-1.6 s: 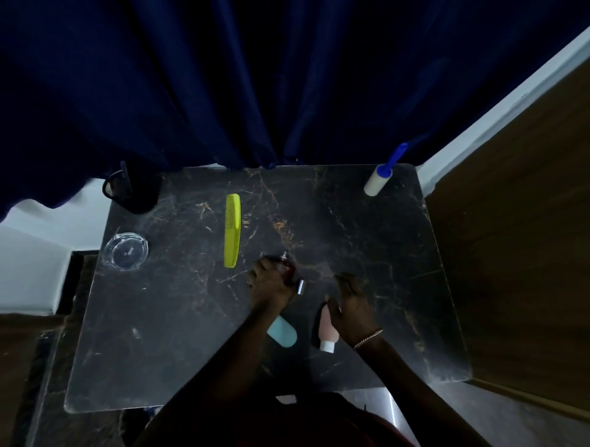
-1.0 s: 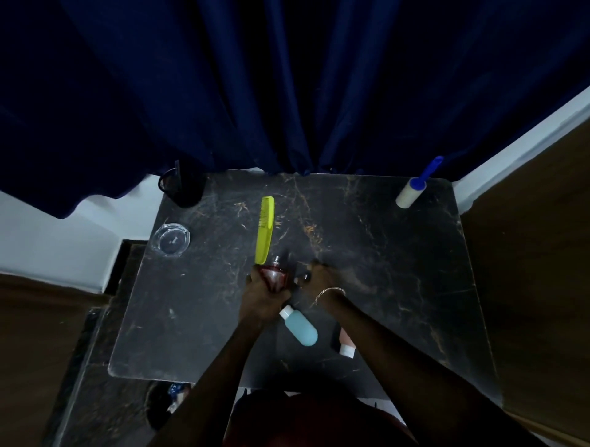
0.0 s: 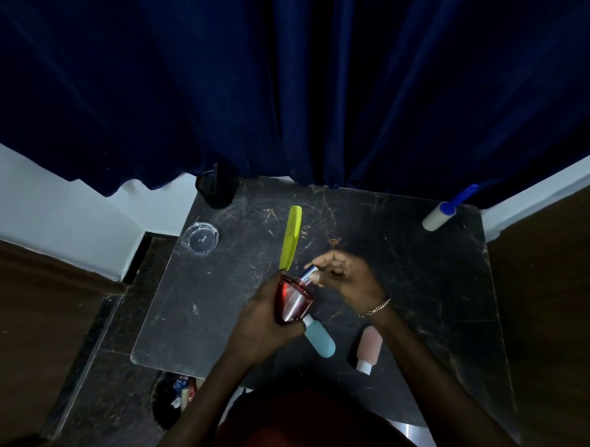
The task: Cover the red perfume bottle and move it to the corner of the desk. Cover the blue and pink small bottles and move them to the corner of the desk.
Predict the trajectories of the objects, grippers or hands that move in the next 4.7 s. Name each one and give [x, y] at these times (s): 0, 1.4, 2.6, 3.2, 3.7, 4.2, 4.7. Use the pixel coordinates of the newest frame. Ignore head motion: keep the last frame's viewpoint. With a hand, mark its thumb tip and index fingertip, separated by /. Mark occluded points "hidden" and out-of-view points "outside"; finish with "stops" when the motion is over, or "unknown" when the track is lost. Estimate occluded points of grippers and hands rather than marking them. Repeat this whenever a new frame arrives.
red perfume bottle: [293, 299] [277, 300] [262, 241] [257, 195] stops
silver perfume cap: [309, 274] [287, 258] [263, 225] [257, 183] stops
left hand: [305, 326]/[294, 274] [265, 289]/[297, 289] [249, 246]/[252, 238] [247, 197]/[245, 188] [249, 198]/[242, 182] [251, 246]/[241, 226] [297, 330]/[290, 320]
right hand: [312, 277]/[313, 264] [286, 287]/[288, 250] [260, 243]/[264, 231] [257, 198]/[260, 188] [257, 200]/[264, 181] [272, 238]/[284, 218] [309, 328]/[317, 315]

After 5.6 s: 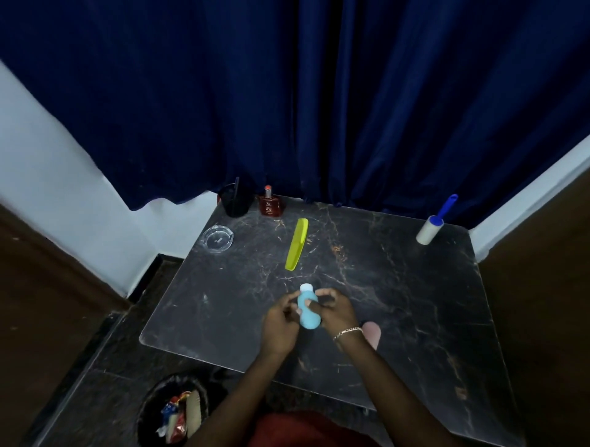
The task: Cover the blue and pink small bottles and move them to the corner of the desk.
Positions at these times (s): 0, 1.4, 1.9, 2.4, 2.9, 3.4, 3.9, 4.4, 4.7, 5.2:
small blue bottle: [309, 308] [261, 223] stops
small pink bottle: [371, 335] [371, 335] [371, 335] [371, 335] [371, 335] [366, 341] [362, 337] [307, 291] [271, 261] [250, 249]
left hand: [294, 316]/[304, 294] [254, 227]/[256, 221] [254, 231]/[256, 227] [252, 232]/[249, 222] [281, 280]/[282, 263] [350, 324]/[345, 310] [353, 334]/[357, 334] [295, 297]/[301, 288] [259, 269]/[261, 263] [240, 255]/[241, 244]
right hand: [308, 305]/[315, 298] [263, 229]/[265, 225] [267, 234]/[266, 228] [262, 238]/[272, 223] [298, 281]/[310, 264] [371, 335]/[382, 327] [366, 342]/[371, 339] [307, 299]/[311, 295] [271, 270]/[277, 265] [251, 248]/[255, 246]

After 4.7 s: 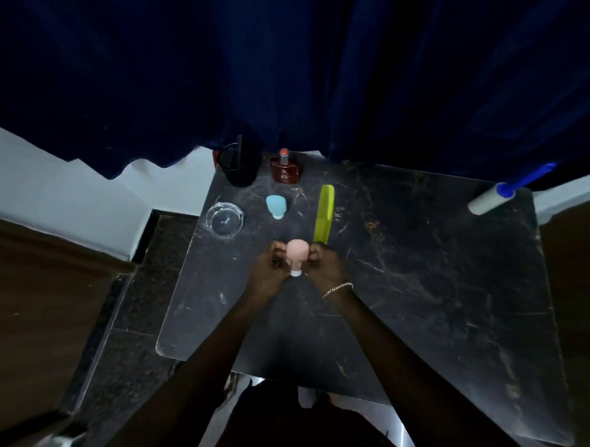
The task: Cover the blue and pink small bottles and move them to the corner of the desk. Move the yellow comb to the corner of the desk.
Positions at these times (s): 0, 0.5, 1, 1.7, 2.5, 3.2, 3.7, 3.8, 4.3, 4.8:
small pink bottle: [297, 255] [268, 238] [264, 242] stops
yellow comb: [324, 218] [324, 218] [324, 218] [323, 219] [339, 228] [347, 227] [321, 213] [316, 215] [317, 209] [318, 210]
left hand: [284, 266]/[285, 258] [257, 246]/[258, 235] [256, 249]/[256, 238] [239, 265]/[242, 249] [302, 274]/[302, 250] [319, 268]/[322, 264] [318, 248]/[311, 240] [323, 245]/[310, 236] [321, 235]/[314, 231] [322, 242]/[314, 227]
right hand: [300, 269]/[306, 262] [271, 240]/[275, 234] [265, 241]/[271, 237] [307, 240]/[327, 224] [341, 251]/[341, 252] [357, 198]/[363, 200] [328, 212]/[330, 207] [324, 214]/[326, 209] [327, 228]/[325, 226] [326, 236]/[327, 231]

